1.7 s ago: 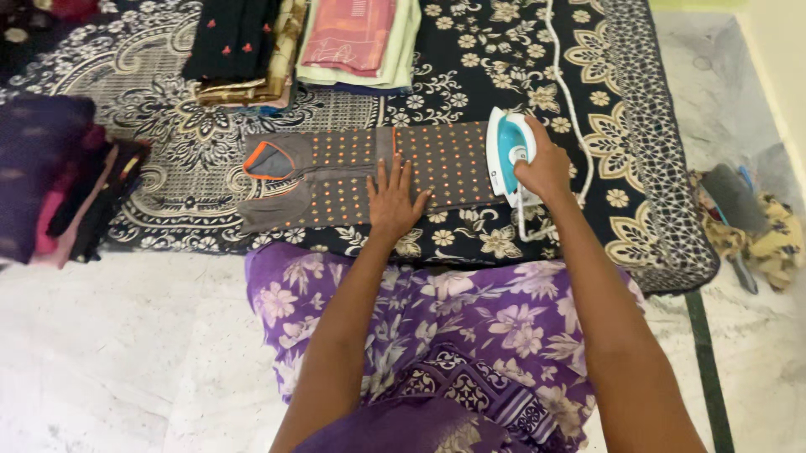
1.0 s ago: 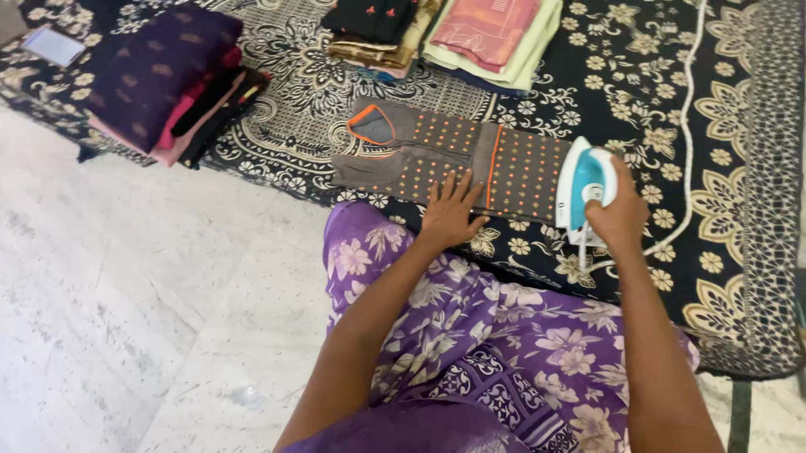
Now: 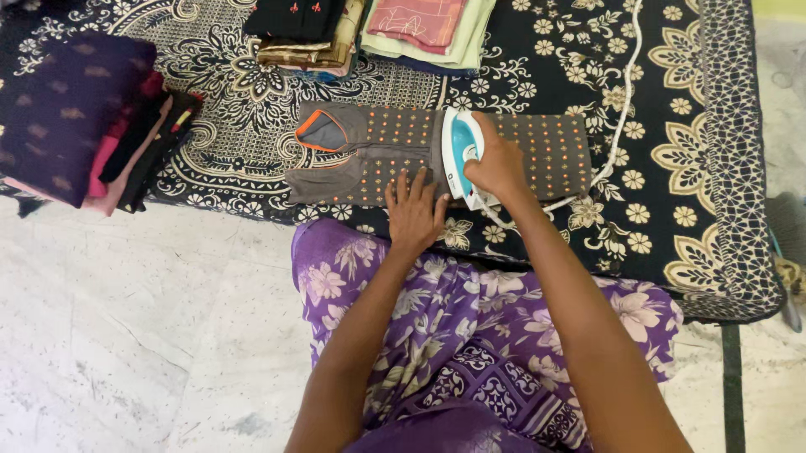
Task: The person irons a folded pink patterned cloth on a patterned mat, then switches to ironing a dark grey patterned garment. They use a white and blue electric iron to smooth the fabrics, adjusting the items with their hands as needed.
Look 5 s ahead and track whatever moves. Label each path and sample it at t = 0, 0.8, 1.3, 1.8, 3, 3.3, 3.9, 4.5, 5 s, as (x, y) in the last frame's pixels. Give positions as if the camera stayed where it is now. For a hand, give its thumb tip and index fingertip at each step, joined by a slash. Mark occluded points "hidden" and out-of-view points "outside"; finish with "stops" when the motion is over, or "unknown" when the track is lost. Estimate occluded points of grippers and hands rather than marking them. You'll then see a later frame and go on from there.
white and blue electric iron: (462, 155) (448, 164) (454, 162) (484, 155) (537, 166) (545, 163) (601, 171) (596, 166) (608, 206)
left hand: (444, 199)/(433, 185) (434, 198)/(415, 176) (437, 200)/(424, 177) (438, 202)/(429, 189) (436, 204)/(429, 192) (525, 247)/(513, 214) (570, 231)/(555, 187) (484, 188)/(472, 154) (449, 184)/(437, 150)
right hand: (474, 160)/(474, 110) (462, 183)/(463, 132) (468, 180)/(470, 129) (497, 170)/(502, 122) (550, 185)/(561, 133) (557, 169)/(565, 121) (616, 182)/(635, 134) (612, 174)/(628, 131) (623, 227)/(638, 178)

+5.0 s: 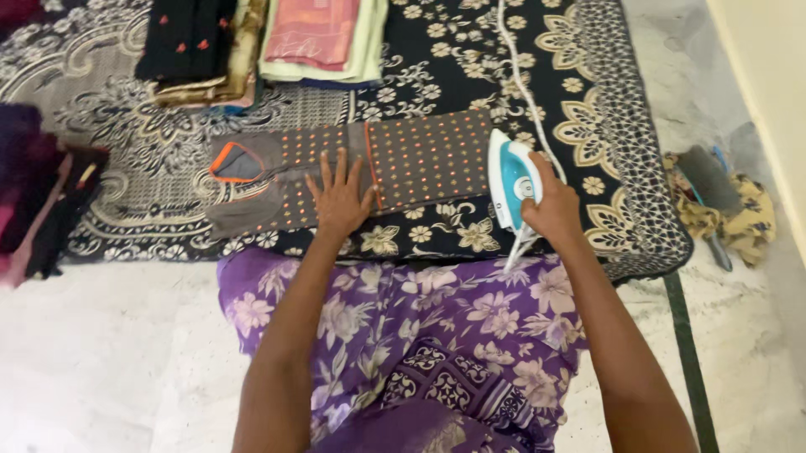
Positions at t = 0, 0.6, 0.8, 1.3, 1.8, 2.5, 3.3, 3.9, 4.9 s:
white and blue electric iron: (514, 181) (524, 176) (527, 178) (540, 193) (539, 194) (556, 200) (551, 195) (555, 200) (555, 202)
dark grey garment with orange dots: (356, 169) (362, 157) (366, 159) (376, 168) (387, 163) (444, 162) (435, 162) (440, 156) (446, 160)
left hand: (371, 187)/(354, 156) (231, 201)/(210, 206) (231, 194)/(212, 197) (235, 172)/(217, 174) (255, 104)/(250, 110) (469, 95)/(470, 92) (484, 122)/(477, 117) (515, 158)/(506, 154) (453, 205)/(450, 197)
right hand: (531, 199)/(534, 151) (544, 193)/(555, 156) (545, 198)/(558, 160) (561, 225)/(577, 186) (559, 232)/(576, 190) (569, 240)/(590, 200) (565, 239)/(587, 203) (569, 242)/(591, 207) (567, 246)/(593, 208)

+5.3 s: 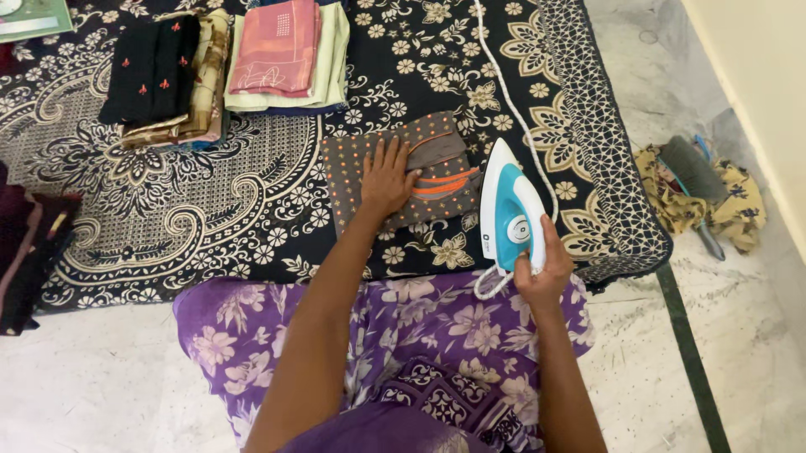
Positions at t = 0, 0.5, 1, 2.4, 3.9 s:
white and blue electric iron: (510, 211) (490, 213) (351, 214) (341, 193) (389, 173)
left hand: (417, 168)/(404, 139) (358, 197)/(346, 171) (333, 199)/(318, 175) (328, 201)/(303, 177) (345, 207)/(340, 188)
right hand: (528, 253)/(546, 215) (511, 242)/(517, 198) (374, 234)/(363, 190) (358, 209)/(345, 161) (403, 180)/(398, 134)

